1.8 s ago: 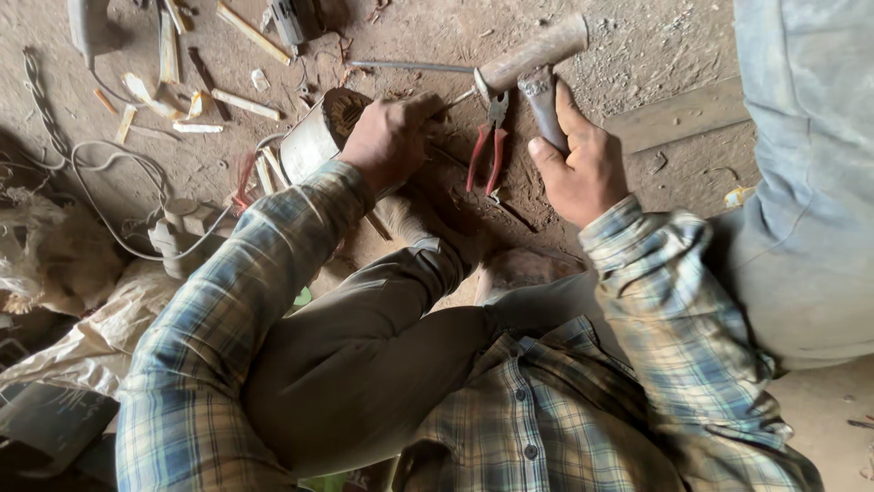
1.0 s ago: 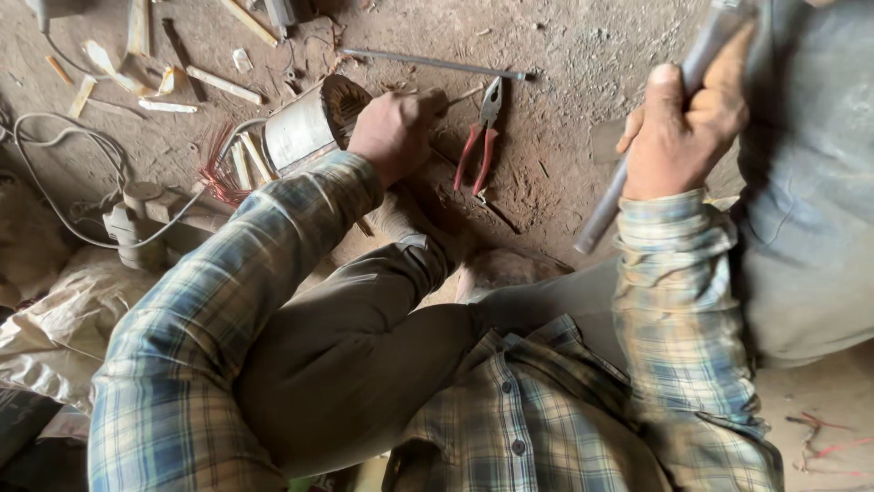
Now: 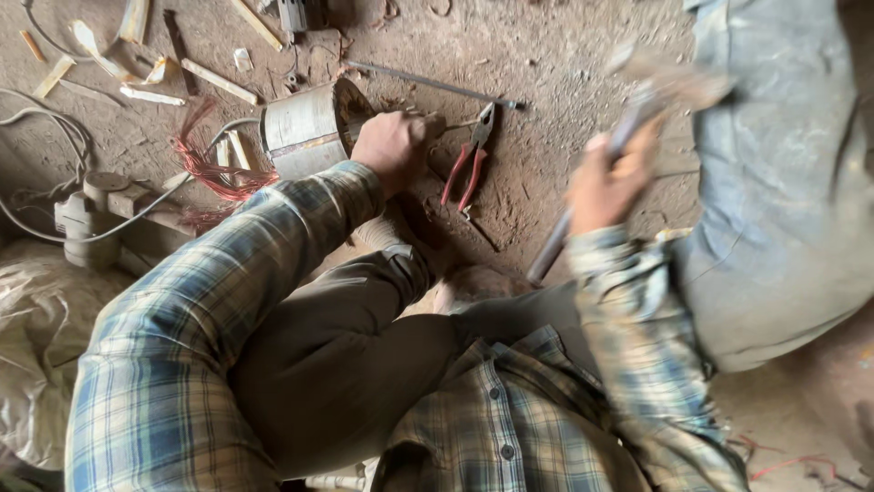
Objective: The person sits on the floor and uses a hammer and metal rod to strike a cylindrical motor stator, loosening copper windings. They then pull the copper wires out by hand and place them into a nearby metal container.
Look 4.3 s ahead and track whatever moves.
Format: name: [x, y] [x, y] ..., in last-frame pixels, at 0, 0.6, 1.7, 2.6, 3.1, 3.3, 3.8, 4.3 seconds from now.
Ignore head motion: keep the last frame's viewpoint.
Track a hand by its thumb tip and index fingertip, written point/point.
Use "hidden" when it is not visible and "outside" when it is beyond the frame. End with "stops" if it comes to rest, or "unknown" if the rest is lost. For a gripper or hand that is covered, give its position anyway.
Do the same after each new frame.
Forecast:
metal-handled hammer: [625, 133] [515, 164] [576, 132] [551, 162] [503, 191] [508, 185] [515, 178] [512, 186]
thin metal rod: [455, 126] [444, 136] [431, 171] stops
cylindrical motor stator: [313, 130] [313, 130] [340, 166] [339, 182] [343, 188] [342, 191] [338, 196] [346, 202]
left hand: [417, 130]/[416, 135] [414, 130]/[406, 155] [356, 232]/[332, 129] [374, 237]/[348, 147] [378, 241]/[352, 150] [381, 236]/[350, 152] [384, 243]/[349, 154] [384, 244]/[352, 157]
right hand: [584, 135]/[633, 92] [504, 186]/[528, 141] [565, 142]/[581, 114] [542, 170]/[557, 142] [516, 191]/[533, 167] [516, 188]/[530, 148] [520, 181]/[538, 144] [510, 183]/[526, 144]

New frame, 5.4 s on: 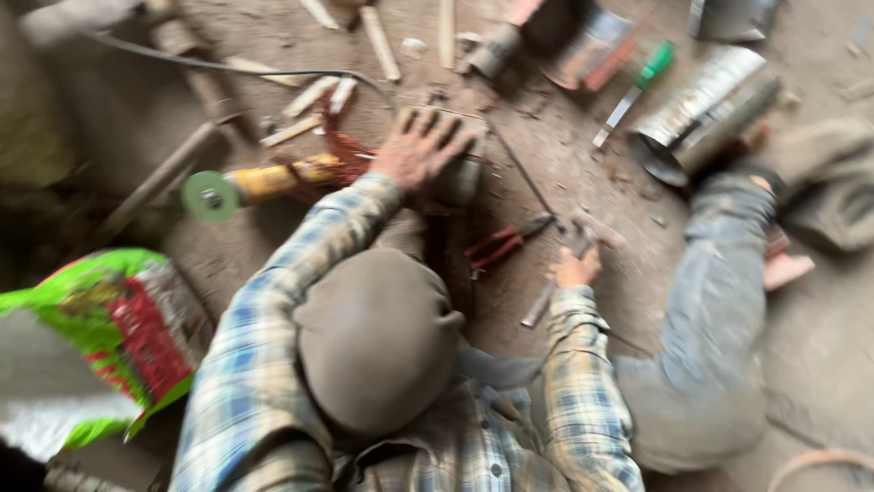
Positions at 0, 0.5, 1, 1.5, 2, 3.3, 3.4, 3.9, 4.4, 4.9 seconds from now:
metal-handled hammer: [568, 260] [535, 263] stops
thin metal rod: hidden [493, 151] [498, 158] [612, 184] [589, 188] stops
cylindrical motor stator: [442, 161] [442, 138] [447, 136] [431, 159] stops
bundle of copper wire: hidden hidden hidden [380, 132] hidden [713, 358] [700, 399] [702, 362] [681, 326] [628, 336]
left hand: [433, 148]/[471, 122] [444, 200]/[473, 108] [437, 202]/[472, 112] [433, 71]/[419, 21] outside [631, 336]/[709, 364] [624, 343]/[676, 351] [578, 337]/[619, 319] [483, 82]/[471, 6] [603, 352]/[678, 321]
right hand: [562, 247]/[585, 233] [494, 160]/[494, 154] [499, 170]/[498, 165] [621, 225]/[620, 228] [543, 225]/[561, 205] [708, 406]/[674, 359] [706, 413]/[673, 364] [657, 357]/[627, 307] [664, 345]/[641, 310] [642, 367]/[613, 348]

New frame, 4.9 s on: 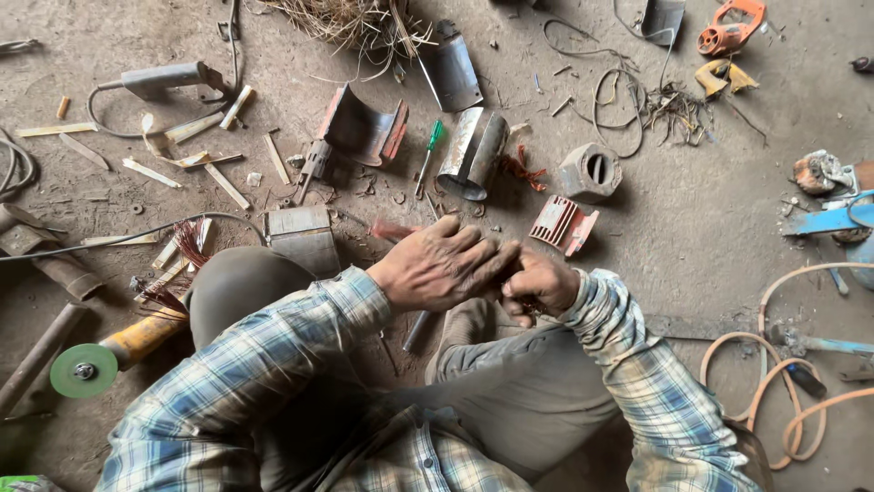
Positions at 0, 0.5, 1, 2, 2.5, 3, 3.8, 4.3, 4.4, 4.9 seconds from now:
bundle of copper wire: [492, 271] [492, 278] [527, 263] [481, 228] [511, 244] [511, 296] [496, 302] [566, 304] [546, 297] [598, 212]
left hand: [480, 285]/[507, 239] [464, 270]/[479, 250] [508, 259]/[501, 295] [453, 178]/[475, 203] [464, 268]/[499, 222] [481, 279]/[504, 247] [492, 324]/[485, 344] [610, 344]/[627, 382] [595, 313]/[624, 349] [418, 311]/[422, 272]
right hand: [512, 291]/[491, 290] [518, 308]/[487, 282] [542, 231]/[539, 207] [492, 259]/[481, 160] [510, 254]/[528, 182] [487, 296]/[473, 272] [511, 255]/[501, 234] [503, 232]/[503, 218] [485, 233]/[481, 215] [614, 234]/[629, 217]

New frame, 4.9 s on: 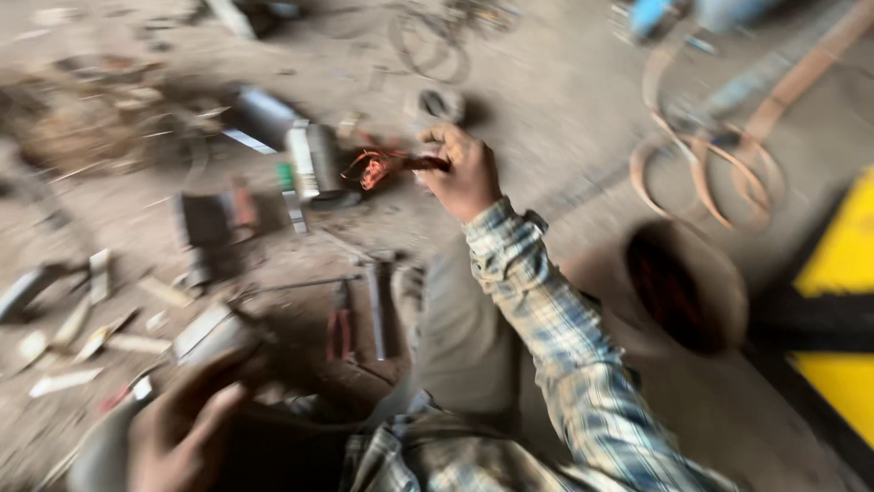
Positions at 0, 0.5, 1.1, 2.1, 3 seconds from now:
cylindrical motor stator: [216, 342] [216, 342] [216, 342] [226, 373] [241, 368]
bundle of copper wire: [396, 164] [710, 222] hidden hidden hidden
left hand: [276, 367]/[272, 328] [439, 331]/[438, 310] [198, 357]/[201, 343] [192, 440]/[181, 449] [199, 424]/[200, 435]
right hand: [422, 171]/[423, 149] [713, 246]/[711, 244] [646, 164]/[659, 134] [185, 392]/[182, 368] [194, 394]/[191, 369]

